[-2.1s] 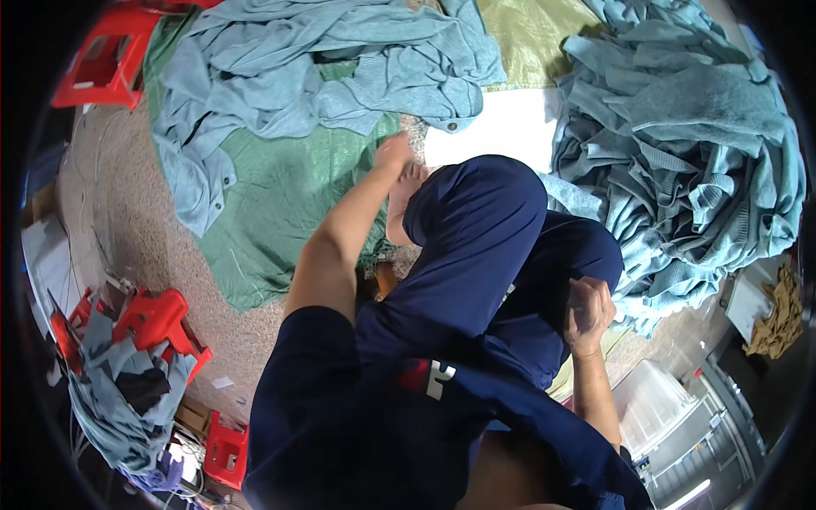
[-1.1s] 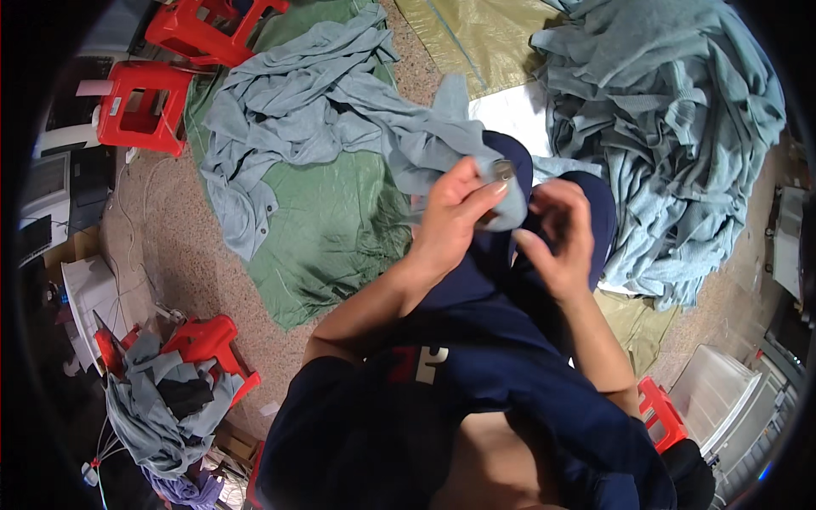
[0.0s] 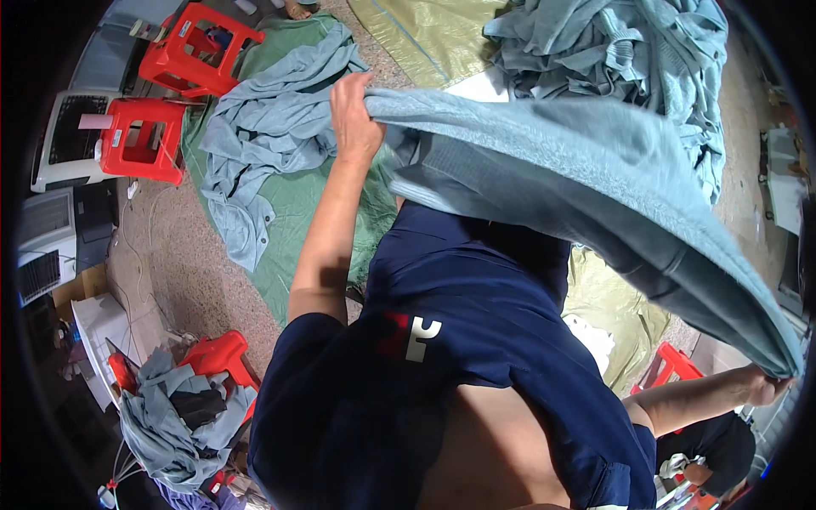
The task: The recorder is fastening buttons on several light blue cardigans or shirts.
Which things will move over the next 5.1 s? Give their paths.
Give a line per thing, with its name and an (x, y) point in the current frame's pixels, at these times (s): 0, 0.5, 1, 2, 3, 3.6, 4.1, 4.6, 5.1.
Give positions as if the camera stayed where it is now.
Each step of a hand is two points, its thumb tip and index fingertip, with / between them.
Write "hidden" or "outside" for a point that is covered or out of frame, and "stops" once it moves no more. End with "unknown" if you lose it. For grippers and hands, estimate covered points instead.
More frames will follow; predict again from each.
light blue knit cardigan: (574, 172) (522, 183) (497, 172) (492, 164) (524, 161) (522, 157) (517, 152) (513, 150) (511, 149)
small black thread snips: hidden hidden (579, 159) (567, 152) (525, 245) (529, 243) (518, 231) (529, 201) (535, 193)
left hand: (382, 100)/(372, 76) (578, 120)/(600, 93) (469, 144)/(451, 132) (450, 185)/(445, 174) (507, 170)/(505, 161) (511, 197)/(509, 199) (500, 209)/(500, 185) (498, 208)/(495, 186) (499, 211)/(492, 194)

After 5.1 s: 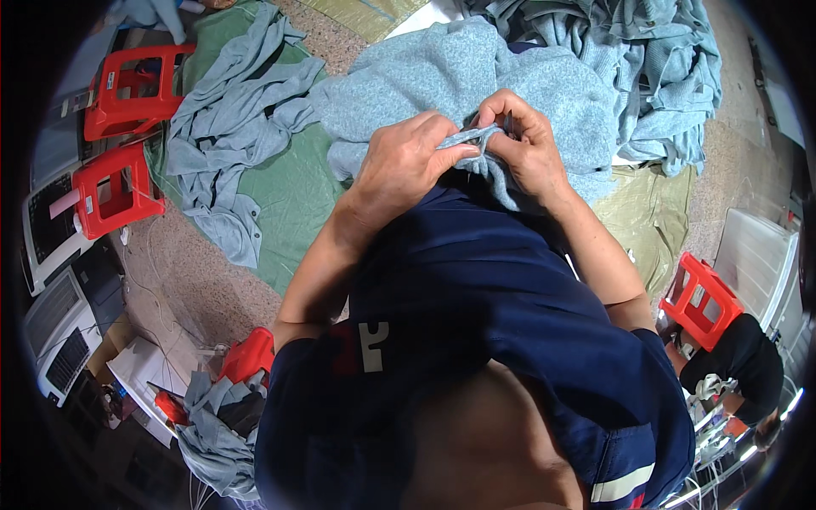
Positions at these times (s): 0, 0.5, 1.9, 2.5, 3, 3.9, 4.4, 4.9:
light blue knit cardigan: (469, 79) (468, 87) (463, 72) (466, 79) (466, 80) (461, 99) (472, 72) (472, 73)
small black thread snips: (507, 125) hidden (488, 158) (501, 178) (495, 180) (506, 185) (512, 189) (484, 154)
left hand: (468, 155)/(455, 138) (401, 140)/(406, 125) (455, 163)/(441, 138) (453, 166)/(436, 147) (449, 151)/(442, 142) (325, 155)/(332, 146) (461, 130)/(459, 120) (451, 168)/(444, 142)
right hand: (481, 138)/(482, 128) (512, 156)/(510, 135) (468, 149)/(462, 129) (469, 156)/(479, 156) (472, 151)/(488, 154) (554, 155)/(544, 135) (480, 157)/(482, 151) (449, 161)/(466, 138)

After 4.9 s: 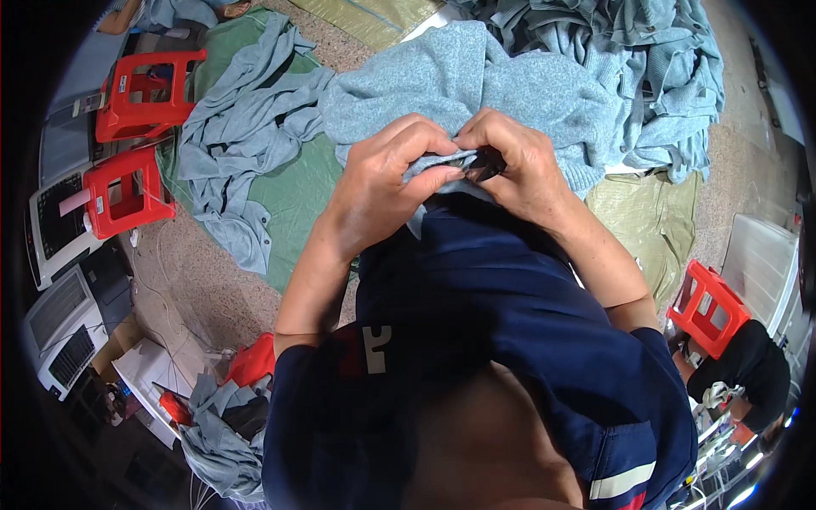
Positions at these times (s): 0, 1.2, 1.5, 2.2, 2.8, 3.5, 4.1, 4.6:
light blue knit cardigan: (474, 83) (474, 85) (471, 104) (480, 89) (471, 87) stops
small black thread snips: (487, 162) (506, 180) (519, 193) (546, 222) (501, 197) (511, 150) (515, 149) (531, 161)
left hand: (455, 175)/(448, 150) (446, 156)/(448, 138) (358, 152)/(363, 139) (458, 134)/(465, 119) (464, 171)/(454, 138) (476, 176)/(463, 156) (462, 167)/(458, 164) (483, 169)/(475, 138)
right hand: (453, 168)/(469, 146) (481, 160)/(494, 155) (529, 178)/(532, 159) (521, 173)/(519, 160) (477, 170)/(486, 165) (481, 166)/(489, 151) (479, 158)/(492, 147) (497, 152)/(504, 144)

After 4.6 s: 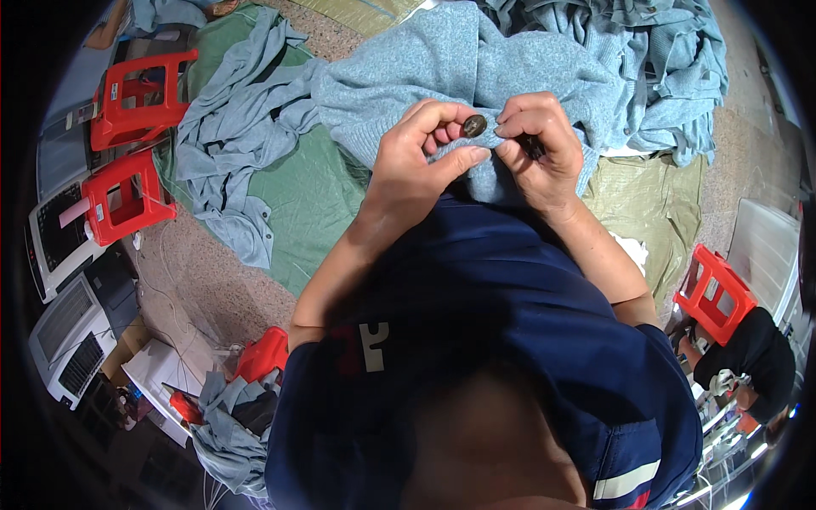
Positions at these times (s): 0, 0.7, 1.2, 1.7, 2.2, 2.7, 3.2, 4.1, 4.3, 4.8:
light blue knit cardigan: (464, 71) (473, 73) (470, 73) (467, 76) (466, 78) (464, 78) (452, 116) outside hidden hidden
small black thread snips: (532, 147) (526, 141) (534, 137) (526, 128) (514, 134) (519, 130) (570, 78) hidden hidden hidden
left hand: (482, 155)/(472, 124) (480, 148)/(483, 125) (484, 149)/(490, 127) (494, 147)/(489, 128) (493, 152)/(486, 131) (493, 150)/(485, 130) (369, 239)/(372, 231) (352, 190)/(350, 185) (359, 196)/(360, 193) (355, 142)/(344, 140)
right hand: (495, 138)/(502, 130) (508, 142)/(510, 131) (505, 140)/(511, 135) (517, 133)/(530, 120) (512, 137)/(527, 129) (512, 130)/(524, 123) (546, 85)/(558, 58) unknown

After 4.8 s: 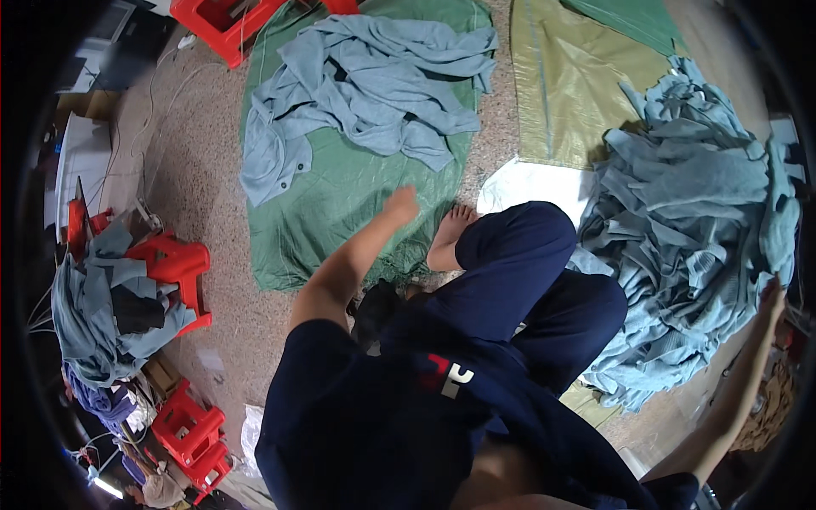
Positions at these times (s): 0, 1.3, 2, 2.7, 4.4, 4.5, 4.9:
light blue knit cardigan: (395, 112) (532, 247) (553, 291) (551, 320) (555, 209) (540, 223) (492, 250)
small black thread snips: hidden hidden (647, 337) (649, 440) hidden hidden hidden
left hand: (391, 210)/(384, 199) (494, 270)/(506, 236) (576, 420)/(583, 397) (450, 312)/(462, 305) unknown
right hand: (744, 253)/(740, 257) (646, 337)/(645, 319) (638, 335)/(646, 326) (638, 440)/(634, 432) (680, 356)/(689, 346) (655, 319)/(660, 311) (576, 314)/(560, 321)

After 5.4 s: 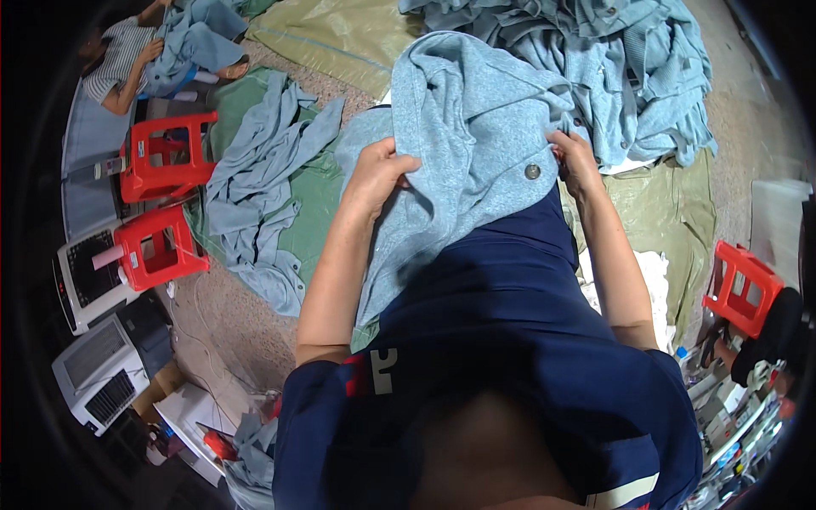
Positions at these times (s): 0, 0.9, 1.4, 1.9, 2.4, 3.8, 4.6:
light blue knit cardigan: (459, 147) (437, 156) (436, 120) (428, 118) (421, 112) (427, 119) (423, 124)
small black thread snips: hidden hidden (511, 213) (478, 190) (472, 152) (502, 140) (507, 152)
left hand: (417, 161)/(419, 149) (350, 105)/(348, 100) (454, 163)/(457, 152) (434, 172)/(427, 150) (436, 176)/(422, 148) (459, 171)/(438, 165) (462, 174)/(442, 158)
right hand: (546, 133)/(550, 139) (533, 253)/(520, 245) (484, 177)/(473, 167) (459, 170)/(439, 162) (448, 160)/(427, 133) (468, 158)/(468, 145) (476, 159)/(474, 147)

